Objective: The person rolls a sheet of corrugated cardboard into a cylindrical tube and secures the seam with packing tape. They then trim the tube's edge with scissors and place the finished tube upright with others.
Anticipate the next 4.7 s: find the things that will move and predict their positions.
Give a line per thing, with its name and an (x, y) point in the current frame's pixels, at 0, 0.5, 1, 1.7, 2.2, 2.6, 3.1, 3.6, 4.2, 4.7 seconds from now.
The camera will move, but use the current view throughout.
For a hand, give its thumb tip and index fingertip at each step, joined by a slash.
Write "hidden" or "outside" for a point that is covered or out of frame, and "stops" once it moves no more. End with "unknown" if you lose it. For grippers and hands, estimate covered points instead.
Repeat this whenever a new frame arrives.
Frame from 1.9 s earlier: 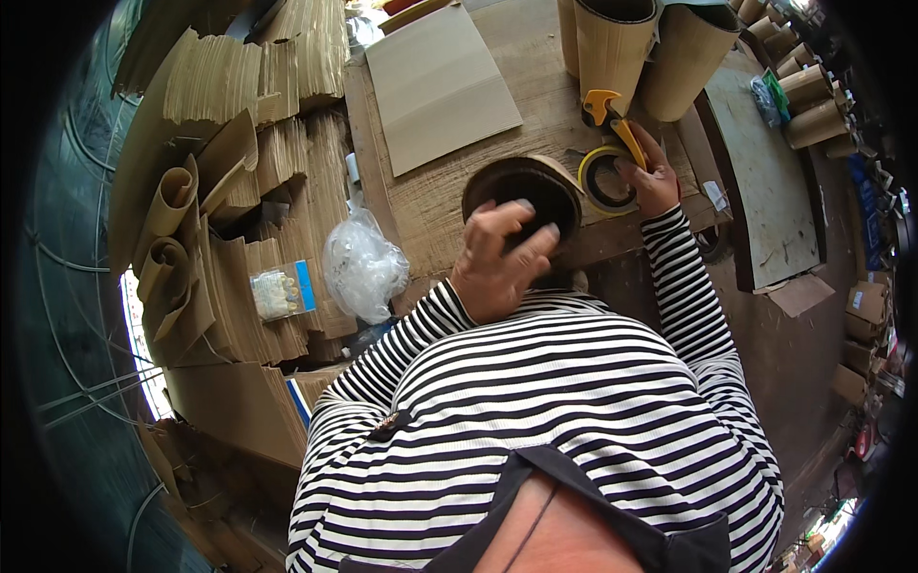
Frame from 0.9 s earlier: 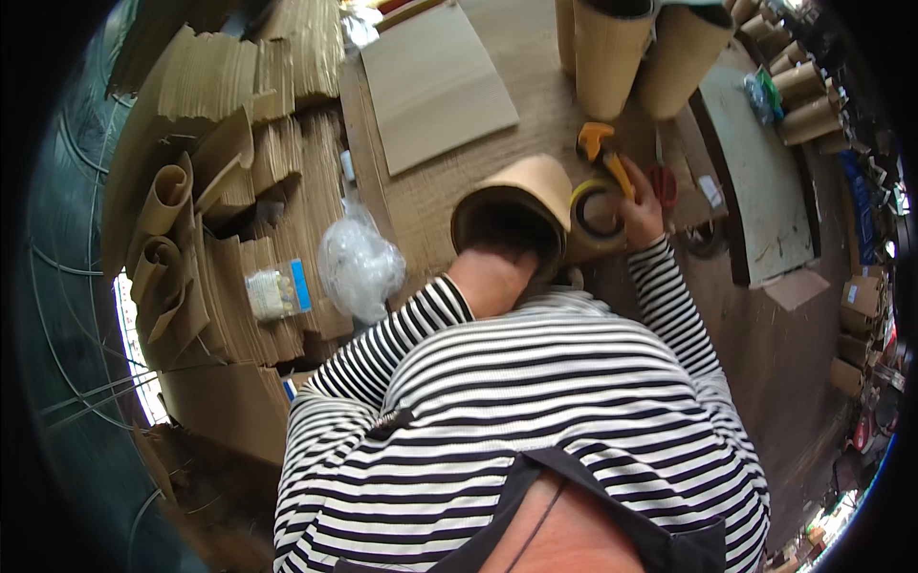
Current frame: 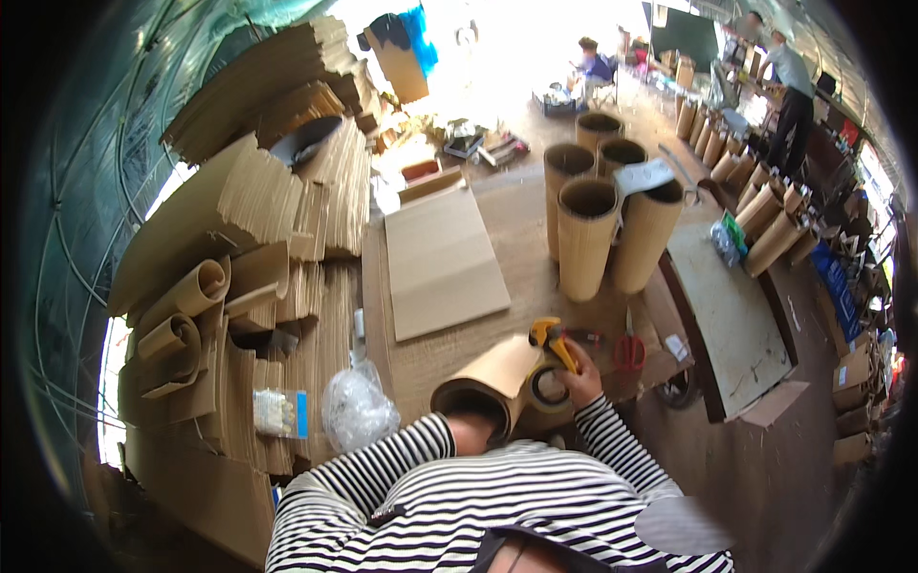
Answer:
rolled cardboard tube: (491, 384) (491, 391) (469, 360) (507, 362) (499, 366) (499, 387) (508, 390) (514, 387) (514, 408) (498, 396)
yellow packing tape dispenser: (551, 364) (544, 349) (541, 356) (586, 343) (574, 339) (566, 346) (564, 370) (575, 369) (569, 392) (541, 375)
left hand: (491, 443)/(495, 429) (519, 453)/(506, 432) (463, 400)/(467, 368) (483, 348)/(481, 321) (473, 352)/(478, 322) (487, 394)/(492, 379) (490, 366)/(503, 367) (470, 341)/(475, 348) (480, 429)/(481, 436) (476, 441)/(468, 397)
right hand: (556, 375)/(564, 339) (550, 353)/(554, 318) (547, 363)/(553, 329) (588, 351)/(595, 320) (576, 345)/(582, 313) (575, 354)/(577, 318) (574, 386)/(573, 348) (591, 379)/(576, 346) (581, 399)/(561, 368) (552, 376)/(524, 357)

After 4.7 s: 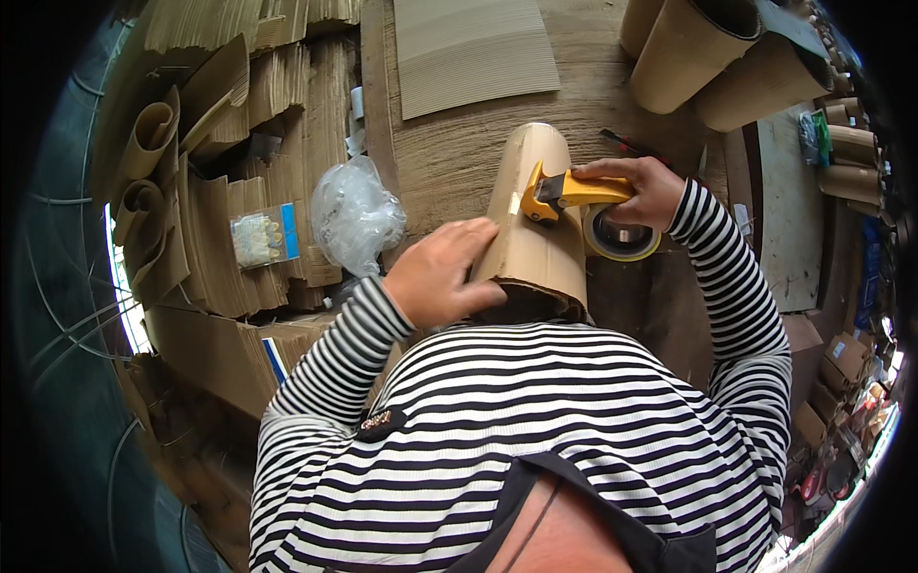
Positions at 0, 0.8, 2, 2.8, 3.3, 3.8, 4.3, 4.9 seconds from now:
rolled cardboard tube: (534, 226) (473, 222) (432, 224) (479, 192) (477, 248) (500, 232) (508, 232) (520, 221)
yellow packing tape dispenser: (595, 205) (537, 188) (533, 250) (595, 186) stops
left hand: (496, 295)/(491, 224) (433, 269)/(412, 219) (391, 281)/(381, 253) (442, 156)/(443, 142) (448, 265)/(445, 244) (455, 270)/(455, 254) (459, 262)/(464, 239) (461, 206)/(467, 194)
right hand: (613, 217)/(578, 174) (548, 193)/(509, 158) (545, 254)/(541, 238) (569, 168)/(568, 125) (525, 227)/(502, 194) (507, 259)/(518, 246) (479, 245)/(489, 236) (461, 243)/(470, 233)

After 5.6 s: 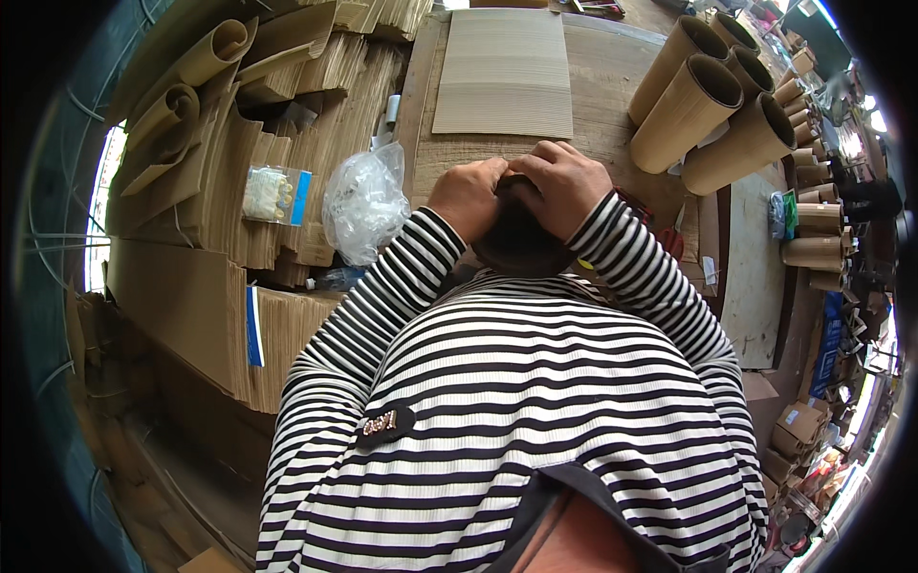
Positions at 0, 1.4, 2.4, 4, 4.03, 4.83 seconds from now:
rolled cardboard tube: (522, 226) (528, 231) (535, 225) (543, 195) (544, 194) (539, 204)
left hand: (501, 185)/(504, 174) (502, 191)/(513, 178) (510, 182)/(521, 174) (506, 155)/(519, 132) (508, 155)/(518, 132) (517, 161)/(522, 158)
right hand: (522, 182)/(518, 162) (537, 197)/(535, 187) (548, 192)/(545, 181) (516, 158)/(521, 135) (520, 158)/(522, 135) (551, 179)/(532, 167)

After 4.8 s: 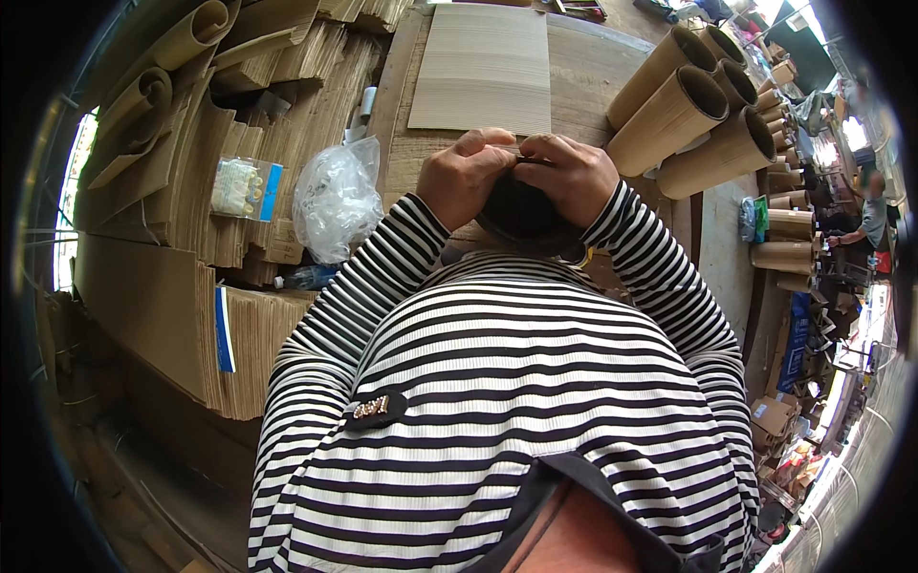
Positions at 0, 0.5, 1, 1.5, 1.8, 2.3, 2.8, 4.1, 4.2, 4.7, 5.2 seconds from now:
rolled cardboard tube: (526, 206) (527, 208) (524, 204) (514, 187) (516, 180) (505, 172) (539, 200) (503, 179) (486, 174) (527, 132) (598, 106)
left hand: (506, 162)/(512, 159) (502, 174)/(512, 169) (503, 161)/(506, 139) (500, 125)/(502, 124) (502, 122)/(506, 119) (465, 122)/(468, 116) (499, 156)/(500, 154) (461, 137)/(462, 126) (430, 124)/(433, 117) (501, 62)/(505, 59) (613, 50)/(611, 42)
right hand: (539, 182)/(521, 169) (531, 177)/(528, 166) (511, 160)/(527, 153) (536, 161)/(534, 156) (542, 157)/(541, 152) (548, 158)/(551, 150) (577, 247)/(570, 235) (588, 257)/(592, 234) (583, 272)/(582, 253) (583, 305)/(581, 300) (585, 334)/(581, 331)

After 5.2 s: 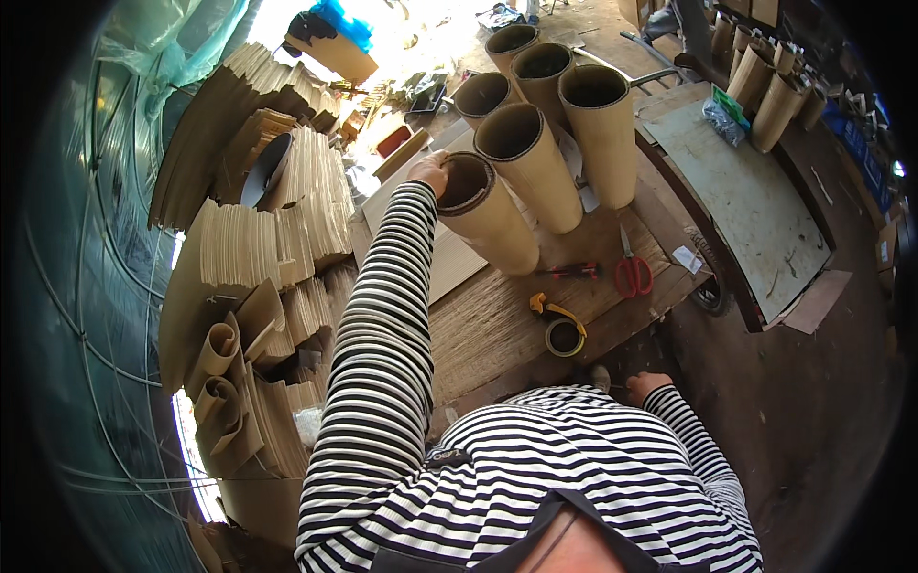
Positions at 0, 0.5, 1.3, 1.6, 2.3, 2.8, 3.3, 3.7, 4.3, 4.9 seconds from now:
rolled cardboard tube: (485, 215) (484, 214) (481, 215) (455, 248) (451, 332) (463, 326) (488, 332) (500, 346) (502, 358) (495, 355)
red-handled scissors: (631, 266) (631, 266) (631, 266) (631, 266) (629, 274) (558, 337) (512, 372) (529, 375) (532, 368) (537, 362)
left hand: (449, 165)/(446, 156) (449, 164)/(447, 151) (435, 170)/(437, 158) (391, 218)/(397, 208) (403, 324)/(408, 315) (426, 325)/(426, 313) (460, 332)/(450, 296) (480, 352)/(468, 308) (476, 370)/(479, 320) (464, 347)/(487, 314)
right hand: (629, 391)/(630, 387) (629, 380)/(630, 372) (625, 375)/(628, 373) (634, 309)/(635, 300) (625, 286)/(629, 267) (582, 344)/(576, 305) (546, 379)/(567, 329) (562, 376)/(586, 334) (574, 358)/(575, 331) (578, 355)/(587, 336)

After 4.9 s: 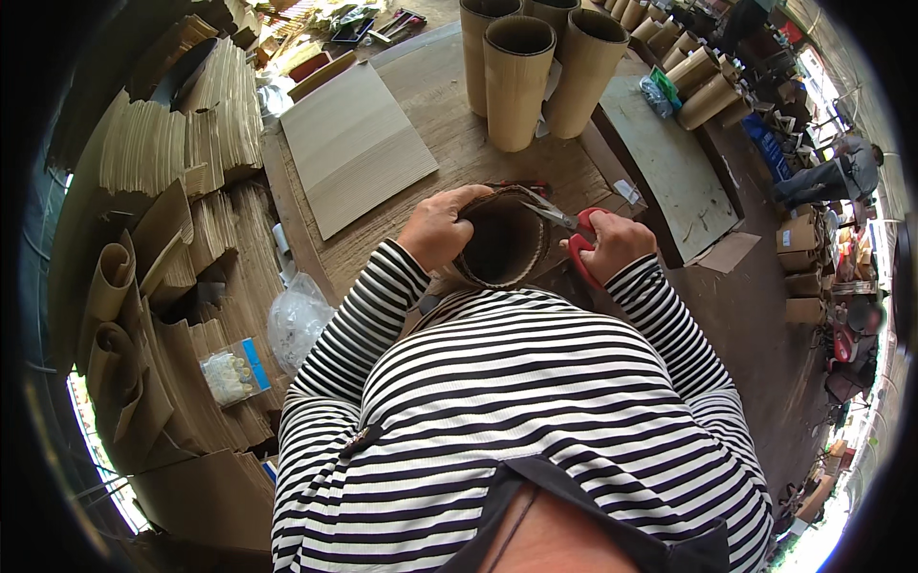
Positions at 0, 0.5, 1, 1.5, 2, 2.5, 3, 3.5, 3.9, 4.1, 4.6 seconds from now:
rolled cardboard tube: (498, 238) (493, 243) (497, 243) (471, 239) (474, 242) (476, 243) (488, 242) (468, 248) (465, 248) (465, 248) (437, 250)
red-handled scissors: (572, 229) (575, 223) (569, 217) (557, 205) (549, 200) (537, 191) (532, 191) (534, 206) (530, 200) (532, 199) (517, 201)
left hand: (463, 228)/(489, 193) (454, 218)/(483, 193) (469, 223)/(470, 187) (449, 209)/(445, 188) (444, 219)/(441, 200) (445, 212)/(438, 197) (452, 225)/(444, 202) (430, 222)/(437, 201) (434, 217)/(429, 200) (429, 224)/(423, 208) (410, 219)/(405, 202)
right hand: (580, 241)/(589, 222) (586, 230)/(589, 218) (577, 224)/(586, 216) (563, 213)/(571, 202) (553, 204)/(562, 193) (547, 199)/(556, 182) (534, 194)/(549, 178) (549, 211)/(553, 196) (534, 205)/(540, 193) (538, 204)/(541, 189) (528, 200)/(533, 191)

